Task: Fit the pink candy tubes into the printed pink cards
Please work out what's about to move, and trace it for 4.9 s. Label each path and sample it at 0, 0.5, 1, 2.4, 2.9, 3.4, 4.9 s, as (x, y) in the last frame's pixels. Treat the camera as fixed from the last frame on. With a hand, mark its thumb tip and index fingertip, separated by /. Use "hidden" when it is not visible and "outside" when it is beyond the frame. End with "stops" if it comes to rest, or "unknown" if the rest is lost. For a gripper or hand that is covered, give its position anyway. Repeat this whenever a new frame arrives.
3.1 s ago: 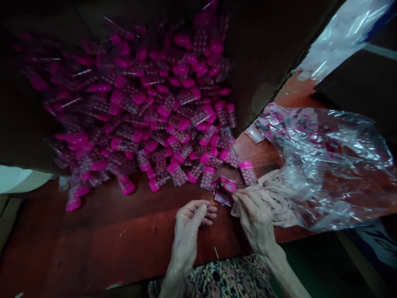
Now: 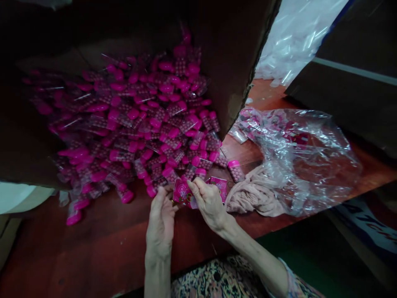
printed pink card: (182, 191) (162, 206) (178, 206) outside hidden hidden (164, 211)
right hand: (190, 182)/(194, 198) (165, 198)/(171, 211) (177, 187)/(180, 199) (303, 239)/(302, 258) unknown

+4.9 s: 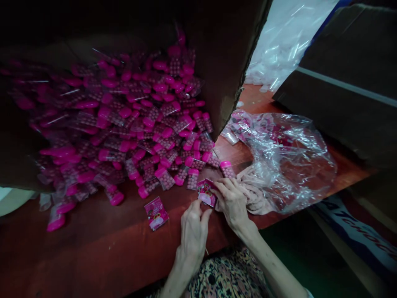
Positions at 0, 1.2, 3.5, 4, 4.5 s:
printed pink card: (207, 193) (207, 194) hidden (181, 203) (178, 205)
left hand: (206, 209)/(204, 201) (202, 205)/(202, 199) (174, 190)/(175, 200) (172, 184)/(175, 187) unknown
right hand: (216, 186)/(210, 185) (213, 187)/(211, 185) (170, 209)/(167, 201) (179, 182)/(187, 199) (182, 186)/(188, 200)

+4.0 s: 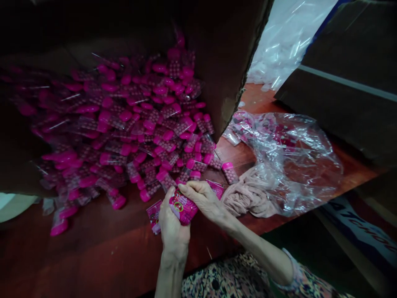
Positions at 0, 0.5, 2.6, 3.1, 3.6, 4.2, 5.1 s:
printed pink card: (183, 207) (181, 209) hidden (183, 211) (183, 210) (183, 208) (205, 233)
right hand: (181, 185)/(189, 203) (184, 190)/(190, 204) (173, 210)/(176, 222) (181, 187)/(184, 206) (164, 209)/(164, 197) (191, 193)/(189, 202) unknown

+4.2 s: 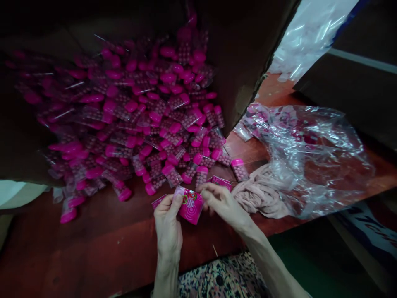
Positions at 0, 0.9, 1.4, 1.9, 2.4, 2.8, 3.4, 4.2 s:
printed pink card: (158, 203) (158, 203) (162, 205) (158, 213) (154, 222) stops
printed pink card: (189, 204) (211, 231) (224, 246) (187, 214) (190, 208) (185, 209) stops
printed pink card: (221, 184) (221, 184) (221, 184) (221, 184) (221, 184) (217, 193) (218, 192) (231, 185)
left hand: (184, 194)/(185, 197) (176, 221)/(178, 219) (170, 205)/(169, 198) (161, 215)/(164, 211) (188, 209)/(189, 201) (216, 210)/(215, 198) (216, 210)/(216, 195) (217, 202)/(210, 187)

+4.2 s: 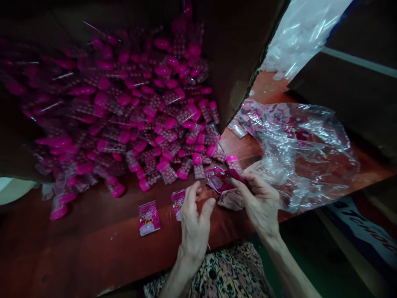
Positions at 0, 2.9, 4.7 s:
printed pink card: (225, 180) (186, 191) hidden
left hand: (211, 197)/(204, 182) (163, 178)/(181, 177) (182, 185)/(187, 187)
right hand: (232, 180)/(232, 179) (200, 169)/(203, 189) (180, 192)/(182, 203)

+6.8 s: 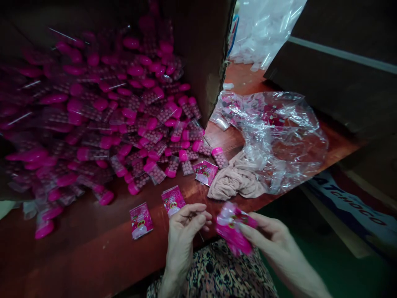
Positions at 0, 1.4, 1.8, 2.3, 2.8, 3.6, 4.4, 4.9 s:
printed pink card: (141, 220) (141, 220) (139, 217) (143, 220) (132, 222) (122, 216) (129, 222) (130, 215)
printed pink card: (173, 201) (169, 202) (162, 210) stops
printed pink card: (234, 228) (181, 194) (182, 191) (184, 194) stops
left hand: (203, 213)/(203, 208) (175, 206)/(176, 201) (160, 228)/(152, 213) (121, 248)/(123, 238) (128, 232)/(129, 228) (118, 216)/(122, 211) (115, 212)/(124, 213) (112, 206)/(116, 211)
right hand: (238, 228)/(241, 238) (188, 194)/(173, 185) (190, 196)/(181, 198) (142, 223)/(145, 218) (140, 226)/(137, 229) (127, 216)/(139, 232) (135, 209)/(148, 228) (235, 188)/(235, 185)

